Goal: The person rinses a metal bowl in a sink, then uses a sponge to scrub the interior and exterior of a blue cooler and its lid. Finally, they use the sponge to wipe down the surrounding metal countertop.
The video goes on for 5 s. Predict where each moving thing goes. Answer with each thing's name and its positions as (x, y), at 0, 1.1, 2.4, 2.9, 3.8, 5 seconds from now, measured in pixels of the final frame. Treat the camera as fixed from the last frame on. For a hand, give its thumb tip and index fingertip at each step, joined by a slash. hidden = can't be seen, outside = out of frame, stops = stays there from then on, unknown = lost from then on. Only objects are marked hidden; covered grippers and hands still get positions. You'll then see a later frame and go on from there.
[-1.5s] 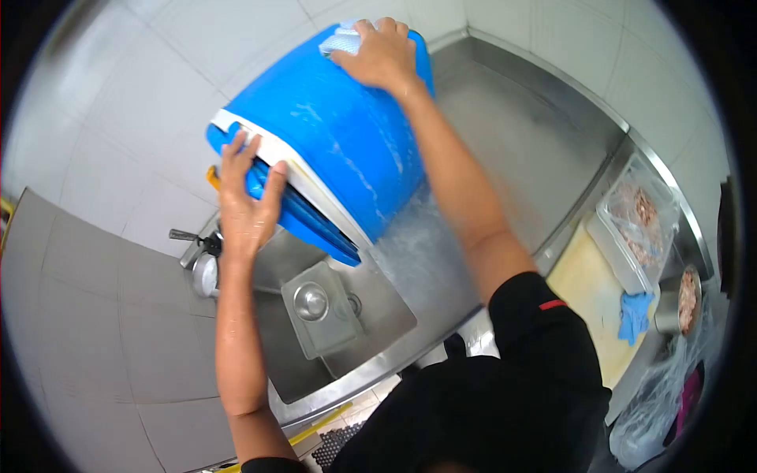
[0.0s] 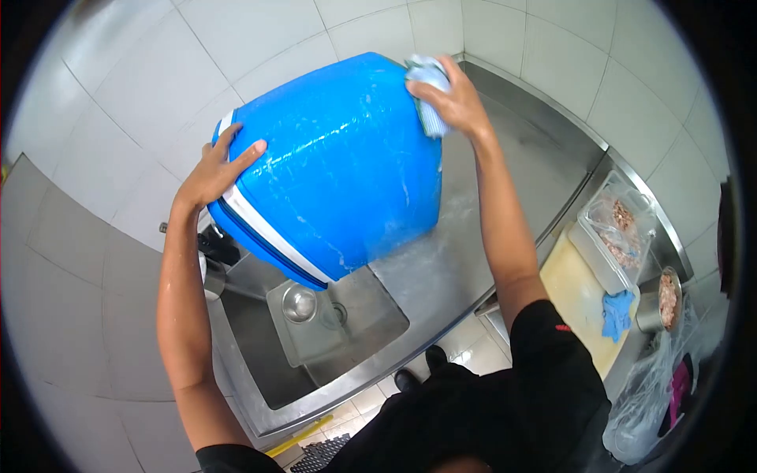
blue cooler box: (331, 166) (329, 165) (301, 159) (325, 154) (336, 173) (322, 161)
blue cooler lid: (260, 242) (260, 253) (241, 240) hidden hidden (224, 206)
pale blue sponge with green scouring pad: (428, 92) (443, 164) (415, 94) (407, 132) (369, 72) (424, 205)
left hand: (263, 147)/(234, 130) (252, 155)/(225, 135) (256, 102)/(219, 126) (257, 107)/(230, 112) (290, 68)/(279, 68) (236, 109)/(218, 119)
right hand: (409, 88)/(422, 69) (443, 151)/(442, 144) (414, 93)/(410, 75) (409, 114)/(402, 116) (369, 70)/(352, 70) (432, 192)/(435, 193)

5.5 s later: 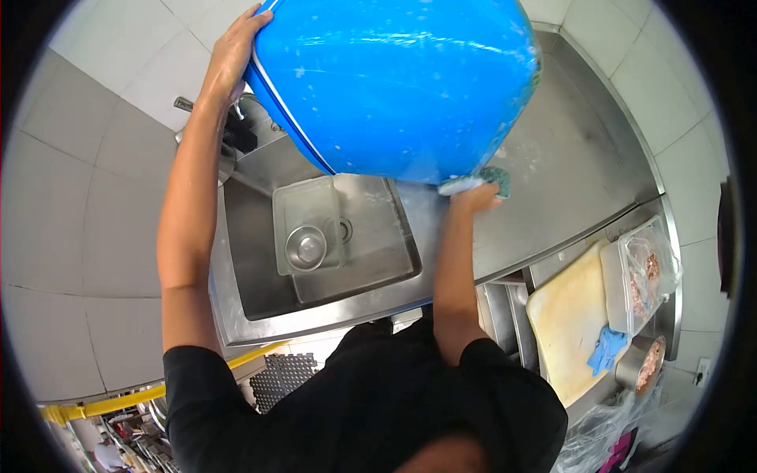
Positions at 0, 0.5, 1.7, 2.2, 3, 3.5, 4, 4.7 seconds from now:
blue cooler box: (396, 85) (449, 69) (278, 87) (278, 87) (427, 35) (417, 48) (419, 68) (446, 80)
blue cooler lid: (282, 118) (355, 117) (274, 99) (274, 99) (422, 54) (405, 61) (386, 75) (394, 69)
pale blue sponge with green scouring pad: (477, 183) (506, 158) (323, 208) (309, 126) (360, 112) (392, 105) (418, 137) (414, 142)
left hand: (269, 12)/(264, 7) (413, 17)/outside (309, 202)/(317, 204) (272, 121)/(296, 124) outside outside outside outside
right hand: (495, 180)/(498, 182) (524, 156)/(520, 149) (334, 182)/(334, 183) (331, 152)/(304, 116) (372, 130)/(372, 121) (403, 126)/(397, 111) (411, 147)/(440, 138) (409, 150)/(428, 138)

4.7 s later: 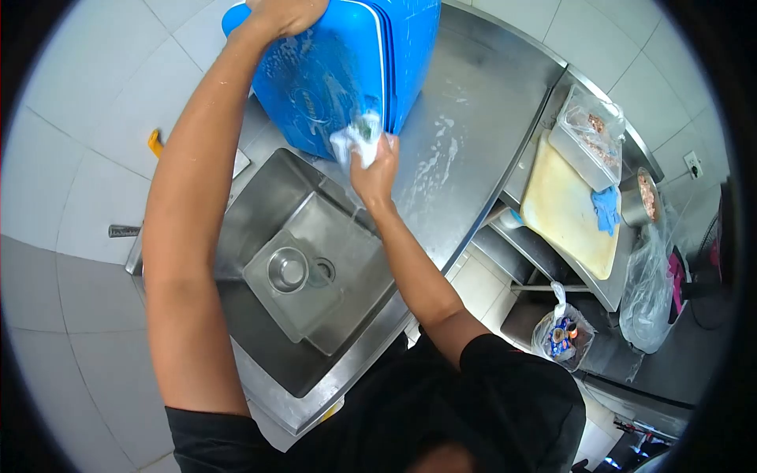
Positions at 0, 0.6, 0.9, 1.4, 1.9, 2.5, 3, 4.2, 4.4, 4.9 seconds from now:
blue cooler box: (367, 65) (374, 77) (378, 72) (357, 47) (345, 41) (353, 47) (350, 51) (359, 59) (362, 51) (362, 64)
pale blue sponge with green scouring pad: (357, 140) (359, 149) (354, 127) (346, 114) (221, 56) hidden hidden hidden (213, 65) (324, 170)
left hand: outside outside outside outside outside/(309, 4) outside outside outside outside outside
right hand: (356, 149)/(367, 130) (362, 151)/(367, 141) (351, 132)/(365, 121) (339, 131)/(361, 102) (242, 90)/(234, 72) (290, 121)/(292, 118) (287, 118)/(290, 108) (287, 124)/(290, 119) (229, 87)/(230, 81) (332, 181)/(328, 174)

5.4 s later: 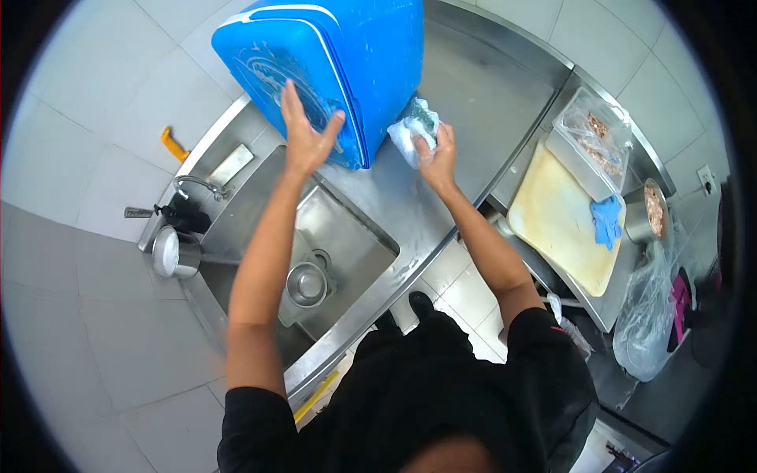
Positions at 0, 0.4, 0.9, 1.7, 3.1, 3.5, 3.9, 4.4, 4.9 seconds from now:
blue cooler box: (355, 65) (354, 59) (350, 57) (335, 55) stops
blue cooler lid: (286, 80) (281, 81) (277, 83) (174, 163) (219, 121) (276, 133) (214, 135) (204, 111) (205, 105)
pale blue sponge with green scouring pad: (414, 128) (382, 103) (372, 99) (266, 257) (276, 250) (323, 216) (283, 148) (229, 132) (216, 125)
left hand: (339, 112)/(286, 80) (339, 120)/(290, 93) (328, 123)/(284, 97) (159, 185)/(127, 191) (201, 150)/(192, 116) (264, 75)/(254, 55) (199, 139)/(186, 123) (220, 145)/(198, 134) (217, 132)/(193, 125)
right hand: (415, 137)/(422, 122) (364, 119)/(392, 88) (354, 121)/(397, 86) (263, 262)/(264, 238) (273, 237)/(268, 237) (338, 194)/(315, 203) (302, 129)/(276, 130) (247, 108)/(249, 108) (218, 137)/(229, 111)

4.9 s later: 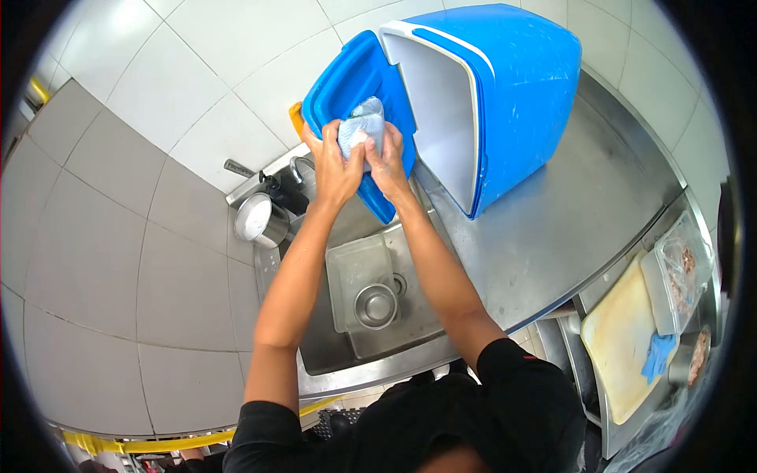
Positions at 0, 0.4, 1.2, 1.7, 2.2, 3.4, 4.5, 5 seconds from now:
blue cooler lid: (358, 106) (359, 111) (359, 141) (362, 144) (360, 154) (371, 157) (358, 169) (357, 160)
pale blue sponge with green scouring pad: (362, 130) (342, 157) (393, 160) (398, 133) (368, 64) (359, 231) (398, 247) (409, 169)
left hand: (363, 140)/(339, 121) (329, 105)/(305, 94) (337, 158)/(331, 145) (359, 181)/(358, 173) (353, 186)/(353, 181) (363, 177)/(361, 168) (355, 226)/(350, 217) (358, 231)/(352, 216)
right hand: (360, 143)/(376, 119) (331, 176)/(359, 139) (391, 165)/(402, 145) (391, 130)/(398, 119) (360, 58)/(367, 45) (352, 240)/(367, 221) (401, 235)/(409, 229) (420, 159)/(418, 155)

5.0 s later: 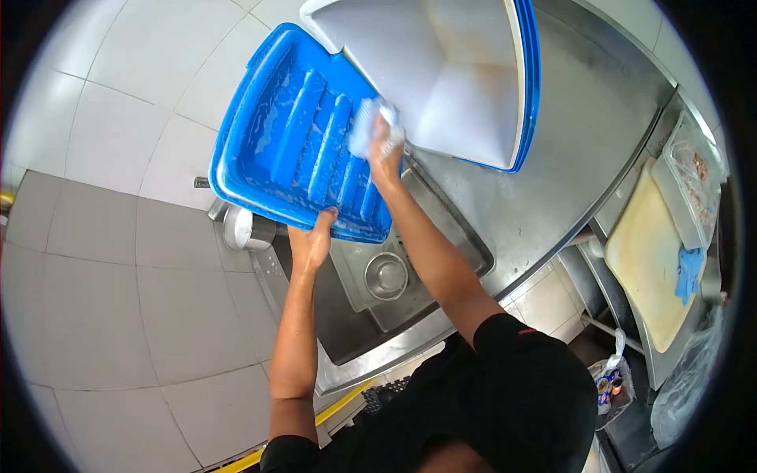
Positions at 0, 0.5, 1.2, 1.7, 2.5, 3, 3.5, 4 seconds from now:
blue cooler box: (444, 77) (444, 77) (462, 85) (455, 90) (412, 89) (396, 71) (398, 81) (374, 72)
blue cooler lid: (307, 136) (306, 139) (303, 174) (280, 173) (264, 163) (262, 171) (264, 176) (271, 173)
pale blue sponge with green scouring pad: (371, 128) (356, 171) (475, 143) (430, 150) (397, 157) (383, 142) (384, 132) (397, 126)
left hand: (331, 211)/(321, 197) (329, 211)/(324, 202) (322, 252)/(306, 233) (245, 202)/(229, 195) (227, 188)/(218, 185) (235, 195)/(225, 193) (230, 190)/(222, 188) (236, 175)/(230, 173)
right hand: (379, 113)/(377, 110) (351, 169)/(352, 151) (464, 146)/(480, 129) (429, 153)/(435, 138) (401, 161)/(398, 148) (384, 152)/(385, 138) (384, 121)/(389, 116) (396, 118)/(396, 110)

